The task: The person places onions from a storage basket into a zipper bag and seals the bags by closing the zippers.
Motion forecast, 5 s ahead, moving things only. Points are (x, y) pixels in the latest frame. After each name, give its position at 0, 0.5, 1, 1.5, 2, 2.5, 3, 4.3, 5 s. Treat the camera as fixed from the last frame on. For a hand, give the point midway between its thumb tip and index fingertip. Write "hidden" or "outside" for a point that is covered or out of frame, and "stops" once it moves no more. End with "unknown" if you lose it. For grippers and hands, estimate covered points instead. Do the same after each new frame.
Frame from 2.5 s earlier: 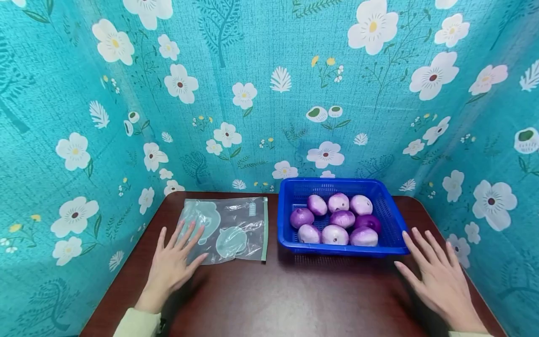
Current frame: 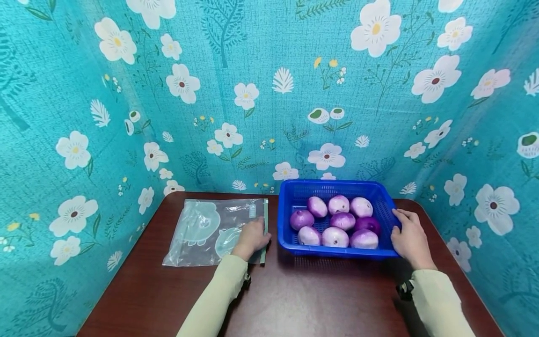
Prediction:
clear zipper bag: (219, 231) (218, 231) (218, 232) (220, 229) (217, 221) (212, 216) (213, 213) (218, 211) (223, 211)
left hand: (270, 228) (270, 230) (268, 233) (264, 227) (255, 211) (246, 201) (243, 198) (243, 201) (236, 197)
right hand: (401, 217) (401, 217) (401, 217) (401, 217) (401, 217) (401, 217) (401, 217) (282, 215) (268, 221)

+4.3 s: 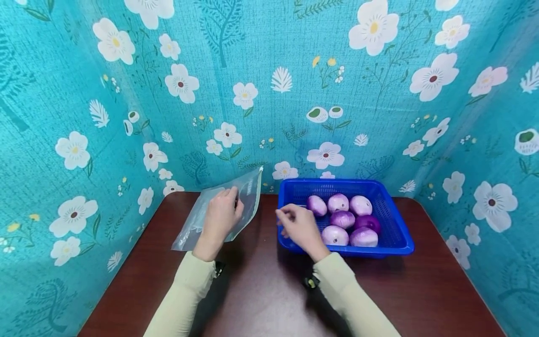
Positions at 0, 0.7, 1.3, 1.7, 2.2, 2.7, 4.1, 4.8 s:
clear zipper bag: (218, 211) (223, 211) stops
left hand: (243, 200) (236, 197) (221, 189) (229, 192) stops
right hand: (282, 214) (268, 220) (272, 222) (270, 222) (285, 214) (317, 205) (360, 232) (359, 234)

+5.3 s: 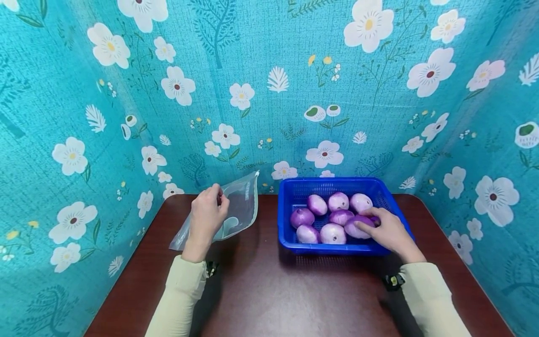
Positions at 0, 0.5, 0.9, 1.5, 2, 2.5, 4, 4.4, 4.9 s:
clear zipper bag: (225, 213) (226, 214) (225, 214) (227, 214) (229, 215) (230, 215) (234, 220) stops
purple and white onion: (359, 227) (349, 214) (342, 211) (306, 208) (269, 208) (253, 216) hidden hidden hidden
left hand: (229, 197) (230, 198) (231, 198) (236, 200) (242, 202) stops
right hand: (362, 219) (357, 205) (348, 204) (313, 201) (273, 203) (253, 215) (261, 222) (285, 216) (330, 216)

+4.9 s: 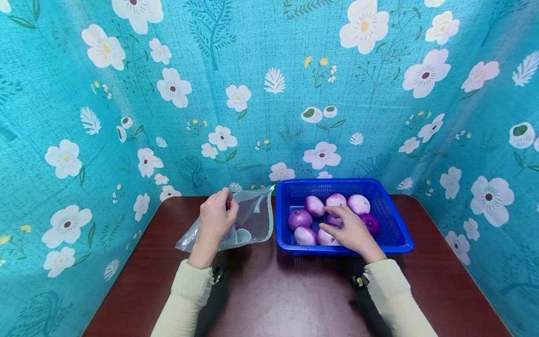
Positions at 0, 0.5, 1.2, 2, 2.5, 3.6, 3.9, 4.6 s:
pale lilac onion: (328, 237) (329, 236) (326, 236) (325, 236) (322, 222) (293, 218) (274, 218) (259, 226)
right hand: (328, 217) (336, 226) (331, 235) (329, 233) (331, 219) (303, 215) (284, 215) (266, 224)

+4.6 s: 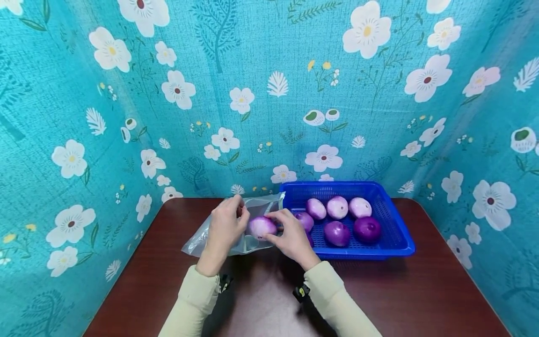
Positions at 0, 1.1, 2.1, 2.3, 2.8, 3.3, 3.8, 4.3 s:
pale lilac onion: (262, 227) (246, 239) stops
purple onion: (337, 233) (337, 233) (337, 233) (335, 233) (333, 235) (332, 231) (331, 220) (319, 217)
right hand: (268, 226) (282, 223) (337, 221) (335, 226) (336, 236) (335, 230) (336, 219) (325, 217)

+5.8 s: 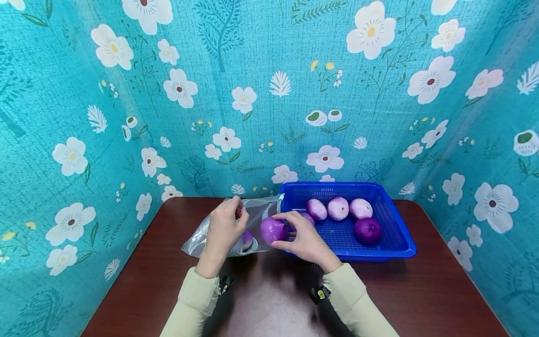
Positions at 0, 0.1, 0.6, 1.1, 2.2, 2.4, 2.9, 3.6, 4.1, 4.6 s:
purple onion: (275, 230) (274, 230) (262, 233) (255, 242) stops
right hand: (276, 231) (276, 230) (275, 229) (275, 233) (364, 214) (366, 216) (367, 224) (364, 236) (364, 235) (365, 226)

